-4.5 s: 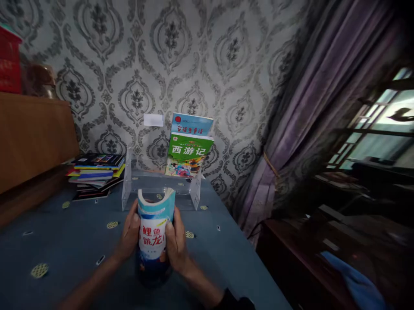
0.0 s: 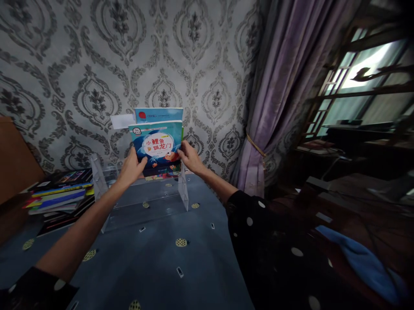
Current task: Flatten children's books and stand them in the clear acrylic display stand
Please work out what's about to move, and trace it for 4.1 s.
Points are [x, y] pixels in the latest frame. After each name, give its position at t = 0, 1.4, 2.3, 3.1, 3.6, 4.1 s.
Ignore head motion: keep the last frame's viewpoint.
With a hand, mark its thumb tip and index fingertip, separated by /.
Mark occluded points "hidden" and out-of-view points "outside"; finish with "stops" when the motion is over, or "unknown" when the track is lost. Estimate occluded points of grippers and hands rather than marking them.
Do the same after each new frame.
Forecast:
left hand: [145, 159]/[141, 154] [145, 149]/[139, 142] [146, 151]/[142, 146] [77, 193]/[79, 187] [90, 179]/[87, 178] [80, 187]/[77, 183]
right hand: [177, 151]/[176, 150] [178, 150]/[178, 139] [179, 154]/[178, 144] [157, 225]/[154, 216] [147, 246]/[144, 245] [145, 248]/[140, 249]

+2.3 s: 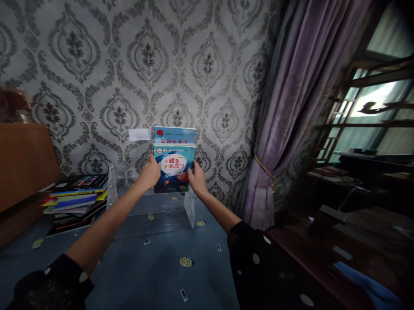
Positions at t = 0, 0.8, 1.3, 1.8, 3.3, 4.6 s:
dark navy glossy book: [82, 183] [82, 183] [81, 183] [81, 187] [60, 288] [132, 299]
left hand: [158, 164]/[155, 158] [91, 197]/[92, 191] [101, 184]/[99, 183] [92, 192]/[89, 187] [71, 259]/[71, 246] [129, 267]/[131, 250]
right hand: [188, 169]/[187, 159] [163, 238]/[159, 229] [150, 260]/[147, 259] [149, 262]/[143, 263] [145, 269]/[143, 269] [149, 269]/[144, 258]

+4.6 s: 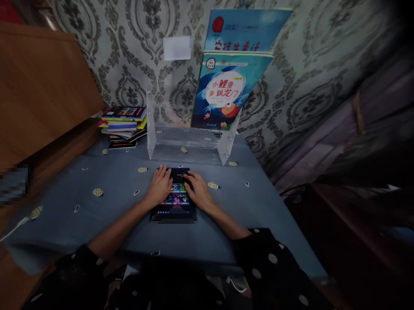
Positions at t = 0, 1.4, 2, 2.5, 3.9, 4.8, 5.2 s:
dark navy glossy book: [174, 195] [174, 197] [174, 197] [174, 196] [184, 196] [183, 195] [179, 191]
left hand: [170, 179]/[170, 170] [173, 180]/[186, 171] [178, 176]/[191, 169] [177, 174]/[184, 168] [172, 174]/[179, 168] [175, 173]/[174, 173] [171, 174]/[168, 174]

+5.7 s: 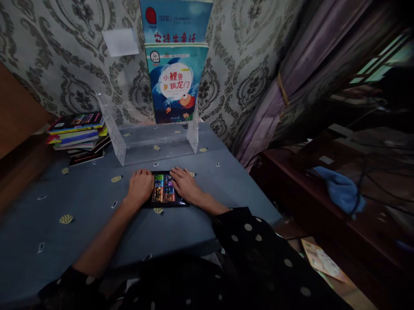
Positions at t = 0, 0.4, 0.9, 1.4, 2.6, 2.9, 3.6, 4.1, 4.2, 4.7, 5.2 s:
dark navy glossy book: [160, 189] [160, 187] [160, 187] [160, 187] [169, 199] [169, 200] [165, 194] stops
left hand: [152, 175]/[149, 177] [159, 176]/[159, 174] [161, 176]/[163, 172] [166, 176]/[170, 170] [166, 176]/[166, 170] [166, 175]/[166, 169] [159, 174]/[162, 168] [159, 174]/[162, 167] [160, 174]/[163, 167] [164, 174]/[166, 167] [166, 175]/[168, 165]
right hand: [171, 181]/[168, 173] [169, 179]/[164, 172] [173, 178]/[174, 174] [173, 176]/[171, 173] [170, 176]/[164, 172] [177, 189]/[174, 179] [166, 181]/[160, 174] [168, 179]/[170, 169] [169, 178]/[170, 170] [170, 176]/[166, 157] [169, 175]/[165, 157]

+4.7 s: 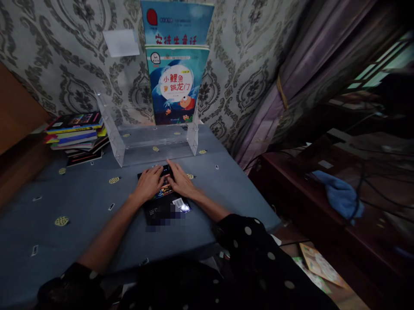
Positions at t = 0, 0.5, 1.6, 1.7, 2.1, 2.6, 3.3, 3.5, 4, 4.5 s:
left hand: [163, 176]/[164, 168] [164, 177]/[167, 166] [172, 185]/[172, 176] [175, 189]/[174, 177] [182, 206]/[179, 183] [183, 211]/[187, 198] [179, 208]/[180, 190] [174, 196]/[173, 180] [152, 186]/[147, 172] [160, 208]/[155, 187]
right hand: [169, 178]/[165, 158] [168, 177]/[164, 159] [176, 181]/[167, 166] [176, 182]/[167, 169] [182, 189]/[171, 178] [187, 206]/[177, 192] [189, 214]/[179, 202] [188, 215]/[177, 203] [188, 216]/[176, 202] [185, 217]/[175, 203]

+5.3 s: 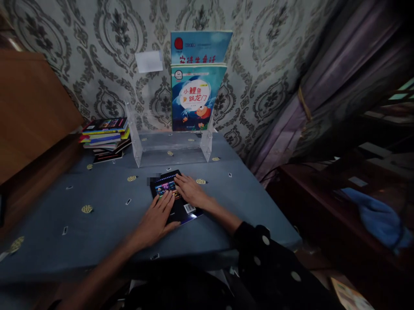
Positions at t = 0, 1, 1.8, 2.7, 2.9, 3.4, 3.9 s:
dark navy glossy book: [175, 198] [166, 202] [156, 190] [177, 183] [170, 198] stops
left hand: [180, 221]/[177, 195] [180, 218]/[180, 202] [161, 183]/[155, 169] [153, 186]/[159, 187] [151, 200]/[155, 201] [163, 191]/[164, 179] [179, 184]/[182, 175]
right hand: [176, 187]/[172, 179] [159, 196]/[152, 193] [165, 202]/[165, 200] [182, 192]/[177, 184] [199, 189]/[192, 184] [181, 194]/[176, 186] [181, 193]/[177, 180]

